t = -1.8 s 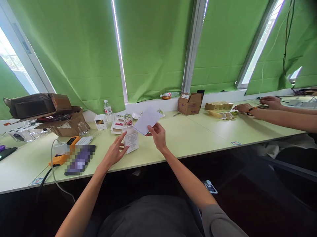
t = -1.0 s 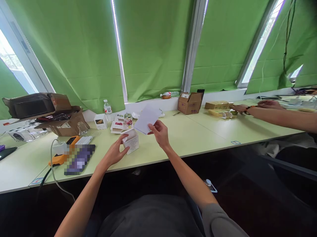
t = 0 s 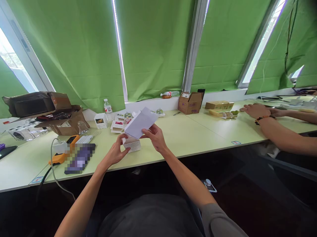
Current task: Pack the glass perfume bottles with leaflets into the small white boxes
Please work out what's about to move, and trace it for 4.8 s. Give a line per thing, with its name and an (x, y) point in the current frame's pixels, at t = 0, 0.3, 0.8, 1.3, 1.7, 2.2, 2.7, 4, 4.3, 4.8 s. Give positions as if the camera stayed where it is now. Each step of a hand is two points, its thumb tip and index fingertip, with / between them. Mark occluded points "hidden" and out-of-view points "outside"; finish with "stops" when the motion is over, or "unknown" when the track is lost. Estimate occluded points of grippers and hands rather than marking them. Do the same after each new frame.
folded white paper insert: (141, 124) (138, 126) (135, 129) (136, 129) (136, 130) (136, 130) (135, 130) (131, 134) stops
left hand: (129, 148)/(128, 139) (131, 148)/(129, 138) (132, 148)/(130, 139) (131, 147)/(129, 136) (129, 144)/(127, 136) (126, 142)/(126, 138) stops
right hand: (144, 130)/(143, 123) (142, 133)/(141, 125) (139, 136)/(139, 126) (140, 135)/(139, 126) (140, 136)/(139, 127) (140, 135)/(139, 127) (139, 136)/(138, 129) (137, 138)/(137, 130) stops

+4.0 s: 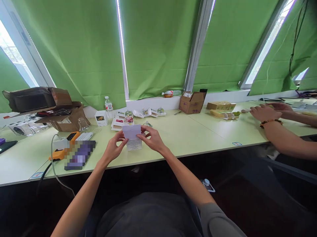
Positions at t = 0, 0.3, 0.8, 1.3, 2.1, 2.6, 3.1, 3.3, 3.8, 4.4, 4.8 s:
right hand: (139, 136)/(138, 128) (139, 136)/(138, 127) (139, 136)/(137, 128) (138, 137)/(137, 129) (138, 137)/(137, 137) (138, 138)/(137, 137) (139, 138)/(137, 137) (139, 138)/(136, 137) (137, 139)/(136, 139) (138, 139)/(135, 136) (137, 138)/(135, 133)

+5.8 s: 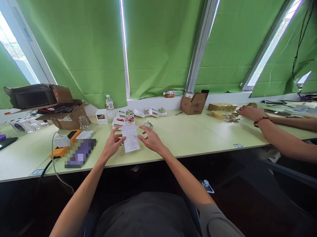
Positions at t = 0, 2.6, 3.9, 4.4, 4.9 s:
round glass perfume bottle: (148, 125) (148, 128) (143, 133) (135, 135) (137, 135)
right hand: (139, 137)/(139, 127) (147, 131)/(150, 130) (142, 135)/(143, 130) (136, 134)/(135, 129) (146, 130)/(146, 128)

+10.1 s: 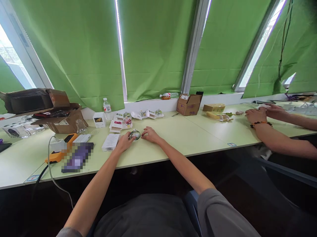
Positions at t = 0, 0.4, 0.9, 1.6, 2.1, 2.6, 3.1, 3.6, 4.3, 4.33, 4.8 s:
right hand: (142, 138)/(142, 137) (143, 133)/(141, 133) (143, 132)/(141, 130) (139, 131)/(137, 129) (138, 131)/(136, 129) (136, 128)/(136, 127) (136, 129)/(135, 128) stops

